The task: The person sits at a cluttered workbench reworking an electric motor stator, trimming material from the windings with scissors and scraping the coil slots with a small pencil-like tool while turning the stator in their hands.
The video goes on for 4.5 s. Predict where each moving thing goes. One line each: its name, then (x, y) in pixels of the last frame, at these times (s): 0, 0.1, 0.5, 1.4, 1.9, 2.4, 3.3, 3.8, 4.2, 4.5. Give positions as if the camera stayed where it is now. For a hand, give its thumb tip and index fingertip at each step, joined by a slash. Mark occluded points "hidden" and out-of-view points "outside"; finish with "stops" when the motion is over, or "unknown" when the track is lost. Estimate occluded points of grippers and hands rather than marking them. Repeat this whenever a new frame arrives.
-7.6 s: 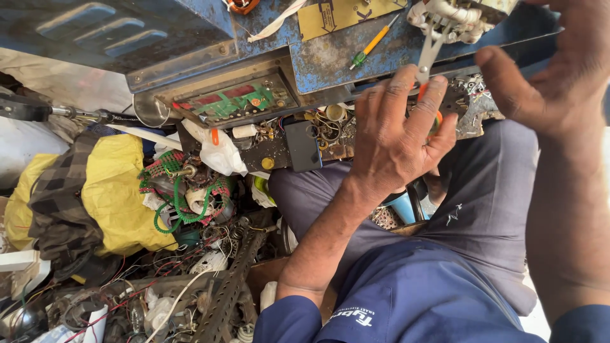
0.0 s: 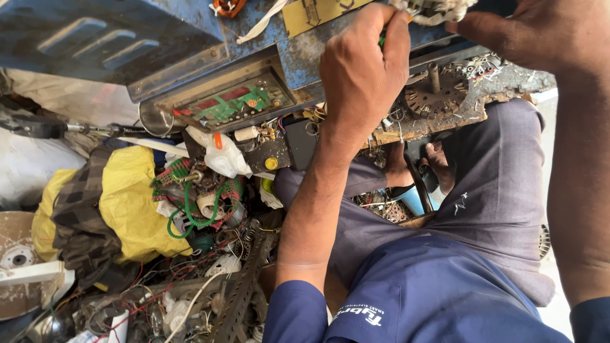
small yellow screwdriver with green cap: (397, 25) (395, 27) (391, 24) (377, 36) (384, 28) (415, 38) (434, 43) (441, 39) (442, 37) (448, 40)
motor stator with white-wrapped windings: hidden (437, 10) (438, 11) outside outside outside (517, 25) (516, 16) (521, 5) (518, 4)
left hand: (398, 15)/(398, 20) (397, 12)/(398, 18) (393, 10)/(395, 19) (373, 45)/(373, 25) (387, 37)/(378, 12) (414, 57)/(403, 36) (444, 67)/(432, 43) (446, 65)/(438, 40) (443, 68)/(439, 38) (440, 74)/(445, 43)

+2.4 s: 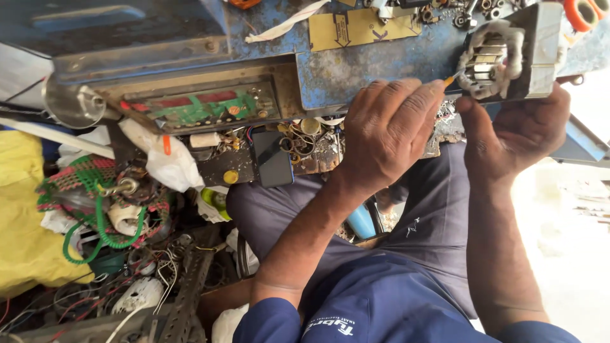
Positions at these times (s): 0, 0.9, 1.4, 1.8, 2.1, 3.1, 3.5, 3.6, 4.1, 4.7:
small yellow screwdriver with green cap: (446, 84) (464, 94) (467, 90) (471, 89) (472, 92) (463, 99) (463, 96) (463, 95) (465, 91) (464, 89)
motor stator with white-wrapped windings: (510, 55) (510, 85) (515, 79) (523, 70) (525, 70) (523, 72) (523, 67) (523, 66) stops
left hand: (437, 101)/(437, 79) (467, 119)/(466, 95) (464, 115)/(467, 91) (463, 119)/(471, 90) (454, 122)/(472, 95) (453, 123)/(473, 106) (455, 120)/(473, 102) (454, 119)/(473, 100) (453, 114)/(474, 98) (458, 114)/(475, 95)
right hand: (465, 103)/(519, 81) (474, 128)/(528, 104) (478, 116)/(537, 89) (485, 114)/(546, 76) (490, 114)/(549, 73) (488, 113)/(548, 81) (486, 110)/(541, 84) (486, 110)/(541, 83) (489, 109)/(546, 78) (491, 106)/(547, 87)

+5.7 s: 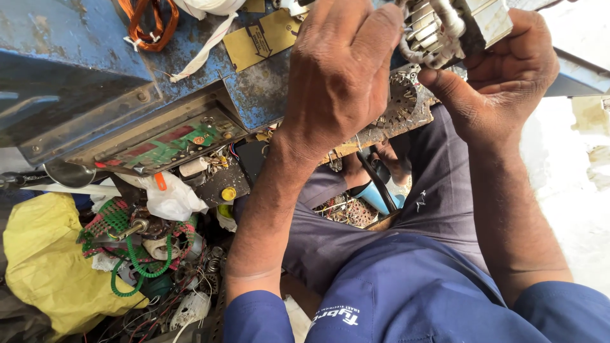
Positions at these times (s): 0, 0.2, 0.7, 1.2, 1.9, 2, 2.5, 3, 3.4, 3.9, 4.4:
small yellow screwdriver with green cap: hidden hidden hidden hidden (379, 15) (377, 16) (397, 48) (396, 44) (400, 45) (399, 48) (402, 40)
motor stator with white-wrapped windings: (454, 25) (450, 24) (447, 23) (445, 20) (449, 24) (450, 24) (464, 12) (455, 10) stops
left hand: (391, 34)/(398, 10) (388, 31)/(396, 10) (395, 22)/(401, 3) (391, 21)/(388, 10) (389, 13)/(379, 18) (390, 14)/(378, 22) (392, 69)/(395, 45) (394, 56)/(391, 40) (399, 50)/(395, 36) (396, 52)/(394, 42) (405, 58)/(399, 42)
right hand: (432, 78)/(487, 16) (427, 78)/(482, 16) (428, 77)/(488, 7) (429, 76)/(472, 5) (434, 81)/(475, 5) (435, 81)/(477, 3) (447, 68)/outside (443, 72)/outside (442, 69)/outside (442, 70)/outside (441, 67)/(490, 3)

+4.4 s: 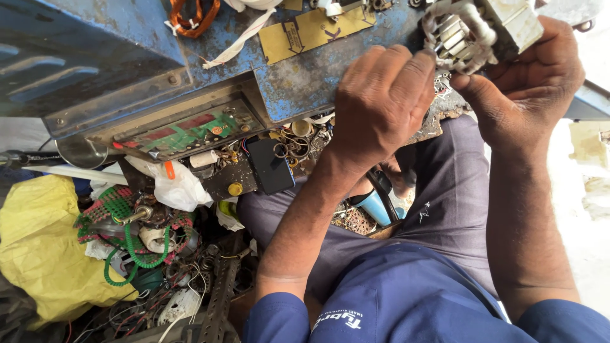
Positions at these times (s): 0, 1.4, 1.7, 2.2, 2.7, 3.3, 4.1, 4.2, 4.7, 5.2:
small yellow screwdriver with green cap: (430, 54) (437, 58) (446, 54) (443, 57) (425, 47) (380, 39) (440, 27) stops
motor stator with white-wrapped windings: (479, 29) (484, 25) (497, 18) (498, 14) (488, 21) (491, 0) (480, 8) stops
left hand: (431, 71)/(427, 55) (438, 79)/(438, 57) (434, 83)/(451, 50) (433, 84)/(453, 55) (418, 61)/(423, 40) (376, 42)/(374, 31) (430, 36)/(436, 22) (433, 37)/(439, 22) (432, 35)/(440, 21) (428, 40)/(437, 26)
right hand: (464, 82)/(513, 28) (466, 79)/(515, 35) (476, 70)/(519, 25) (475, 65)/(519, 26) (470, 74)/(517, 11) (480, 34)/outside (428, 78)/(510, 19) (428, 76)/(510, 19) (423, 77)/(505, 21) (418, 80)/(503, 22)

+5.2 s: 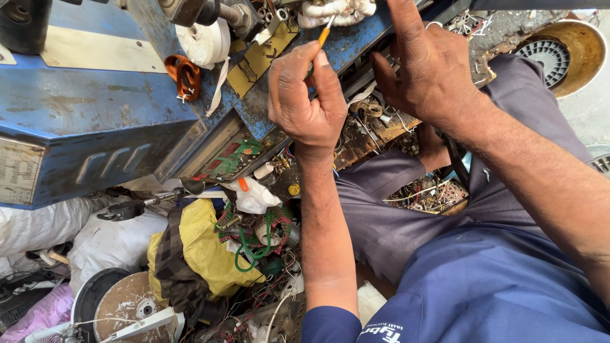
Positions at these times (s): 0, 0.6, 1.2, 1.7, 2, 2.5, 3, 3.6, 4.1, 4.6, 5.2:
small yellow screwdriver with green cap: (322, 39) (334, 38) (320, 39) (326, 37) (328, 41) (318, 43) (312, 48) (308, 58) (298, 63) (248, 60) (258, 76)
left hand: (320, 54)/(314, 45) (342, 54)/(334, 42) (314, 47)/(310, 38) (334, 52)/(324, 43) (341, 56)/(330, 43) (316, 49)/(309, 41) (311, 52)/(303, 47) (309, 61)/(302, 55) (289, 70)/(288, 67) (246, 78)/(239, 67) (265, 85)/(253, 85)
right hand: (380, 61)/outside (376, 65)/outside (377, 69)/(398, 1) (379, 71)/(393, 8) (374, 70)/(395, 10) (377, 75)/(398, 7) (377, 75)/(397, 12) (380, 73)/(401, 12) (380, 79)/outside (424, 202)/(416, 180) (418, 182)/(416, 166)

